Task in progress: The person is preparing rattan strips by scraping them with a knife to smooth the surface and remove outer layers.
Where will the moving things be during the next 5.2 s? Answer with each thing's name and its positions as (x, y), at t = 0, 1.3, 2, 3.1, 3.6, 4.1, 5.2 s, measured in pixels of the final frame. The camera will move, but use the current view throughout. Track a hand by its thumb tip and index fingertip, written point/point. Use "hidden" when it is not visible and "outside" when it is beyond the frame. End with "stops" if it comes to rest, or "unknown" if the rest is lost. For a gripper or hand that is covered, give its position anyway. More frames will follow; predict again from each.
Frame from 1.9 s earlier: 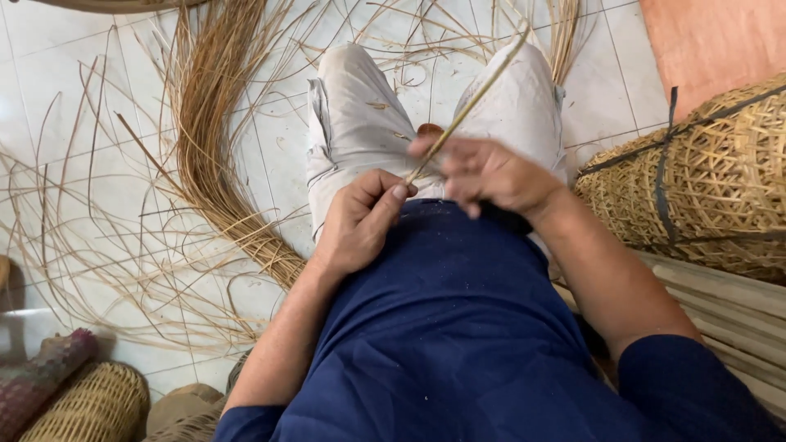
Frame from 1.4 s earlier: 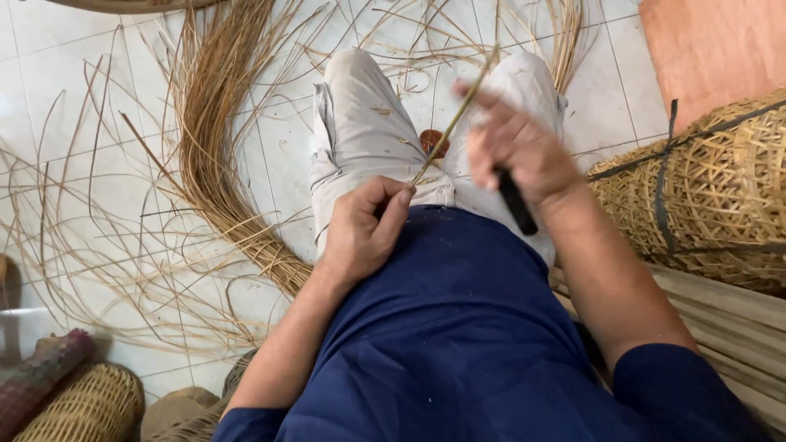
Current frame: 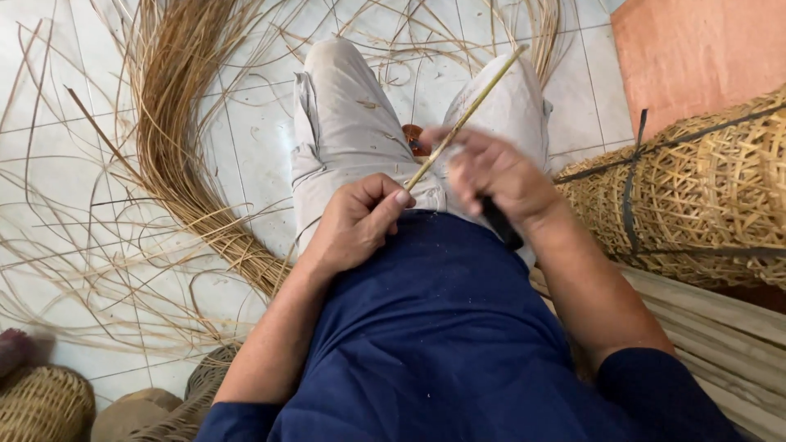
long thin rattan strip: (467, 115) (475, 114) (478, 107) (462, 96) (465, 95) (484, 121) (473, 101)
black-handled knife: (467, 182) (488, 164) (483, 159) (479, 152) (469, 162) (435, 188) (461, 175)
left hand: (404, 192)/(408, 207) (402, 205)/(395, 209) (390, 196)/(380, 207) (390, 198)/(397, 210) (395, 199)/(400, 212) (404, 208)/(407, 220) (400, 215)/(410, 224)
right hand: (459, 174)/(432, 133) (482, 151)/(461, 107) (472, 150)/(460, 103) (474, 153)/(461, 108) (450, 173)/(431, 125) (436, 203)/(410, 162) (453, 169)/(431, 128)

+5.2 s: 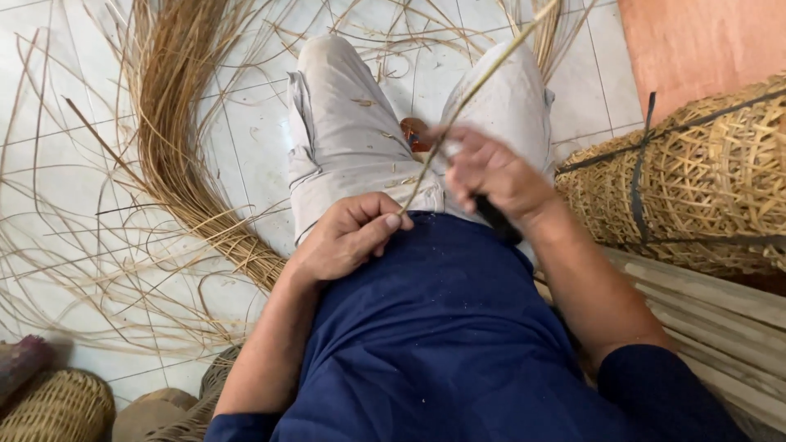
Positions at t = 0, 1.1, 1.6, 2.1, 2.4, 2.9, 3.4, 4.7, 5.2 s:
long thin rattan strip: (467, 98) (463, 96) (467, 109) (448, 106) (450, 106) (465, 112) (443, 103) (484, 106) (502, 83)
black-handled knife: (457, 174) (415, 180) (411, 186) (409, 187) (407, 179) (406, 186) (404, 185) (424, 175) (489, 122)
left hand: (396, 218)/(406, 227) (404, 198)/(420, 188) (413, 188)/(411, 197) (411, 182)/(409, 187) (403, 188)/(398, 196) (410, 186)/(411, 187) (403, 186)/(401, 185) (402, 197)/(408, 201) (394, 209)/(399, 217)
right hand: (449, 169)/(425, 128) (415, 200)/(397, 146) (418, 206)/(406, 146) (410, 207)/(392, 152) (407, 197)/(388, 146) (406, 204)/(383, 150) (404, 199)/(387, 148) (429, 195)/(410, 158) (487, 128)/(471, 105)

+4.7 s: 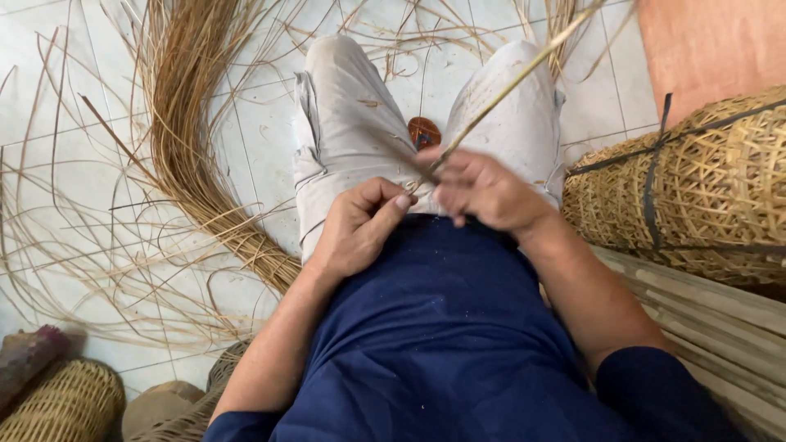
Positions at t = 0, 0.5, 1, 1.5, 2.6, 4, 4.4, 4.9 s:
long thin rattan strip: (491, 106) (511, 82) (507, 92) (488, 105) (485, 96) (467, 97) (464, 34) outside
black-handled knife: (430, 176) (497, 122) (430, 184) (425, 201) (473, 180) (442, 168) (420, 176) (393, 169)
left hand: (407, 198)/(413, 201) (399, 209)/(404, 217) (405, 196)/(406, 188) (406, 192)/(408, 206) (404, 193)/(406, 204) (427, 228)/(426, 194) (416, 220)/(424, 203) (384, 216)/(385, 223)
right hand: (435, 195)/(415, 157) (494, 128)/(479, 104) (428, 198)/(410, 170) (427, 217)/(404, 178) (470, 174)/(458, 147) (443, 185)/(426, 150) (420, 195)/(401, 155) (396, 184)/(374, 156)

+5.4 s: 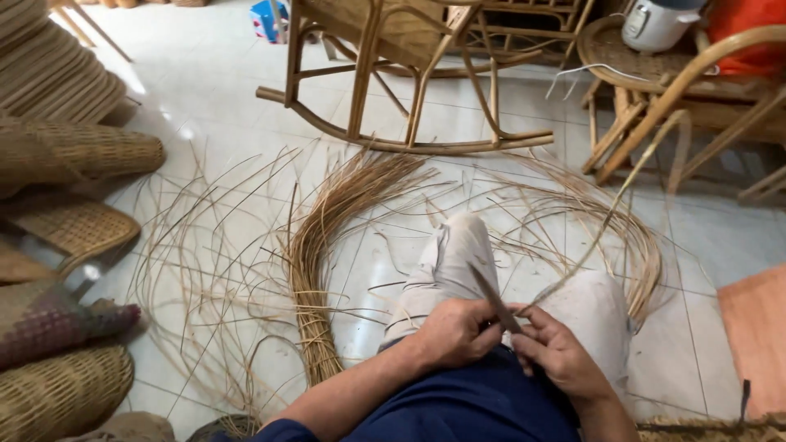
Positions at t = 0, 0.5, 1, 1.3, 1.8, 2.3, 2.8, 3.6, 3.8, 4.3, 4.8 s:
long thin rattan strip: (608, 219) (638, 254) (748, 315) (673, 296) (666, 288) (664, 286) (657, 284) (634, 282) (628, 278) (618, 289) (613, 287)
black-handled knife: (508, 322) (597, 361) (573, 328) (600, 365) (563, 342) (563, 332) (603, 349) (570, 333) (559, 330) (541, 331) (539, 331)
left hand: (504, 326)/(521, 309) (532, 351)/(519, 346) (541, 338)/(528, 342) (551, 346)/(543, 353) (546, 339)/(534, 352) (545, 334)/(540, 346) (550, 337)/(545, 349) (549, 338)/(552, 348) (559, 332)/(557, 336) (557, 327)/(553, 336) (549, 334)/(552, 331)
right hand: (511, 340)/(499, 310) (592, 335)/(587, 300) (574, 345)/(568, 311) (591, 357)/(587, 318) (567, 359)/(559, 312) (567, 346)/(554, 304) (598, 337)/(581, 304) (572, 351)/(566, 306) (553, 340)/(552, 296) (538, 346)/(546, 302) (536, 346)/(541, 299)

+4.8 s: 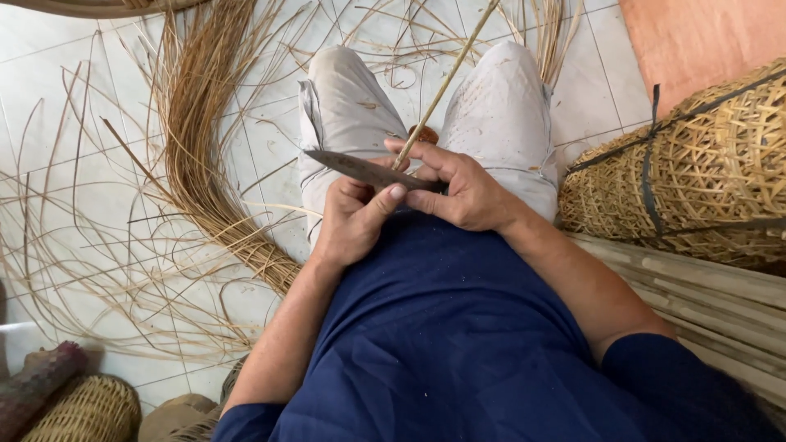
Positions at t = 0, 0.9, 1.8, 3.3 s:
long thin rattan strip: (447, 81) (442, 91) (450, 91) (428, 93)
black-handled knife: (399, 180) (400, 178) (434, 155) (501, 118)
left hand: (405, 181)/(408, 176) (399, 184)/(394, 174) (397, 175)/(402, 159) (387, 178)/(394, 165)
right hand: (404, 198)/(385, 142) (403, 195)/(381, 151) (417, 174)/(422, 170) (490, 104)/(477, 116)

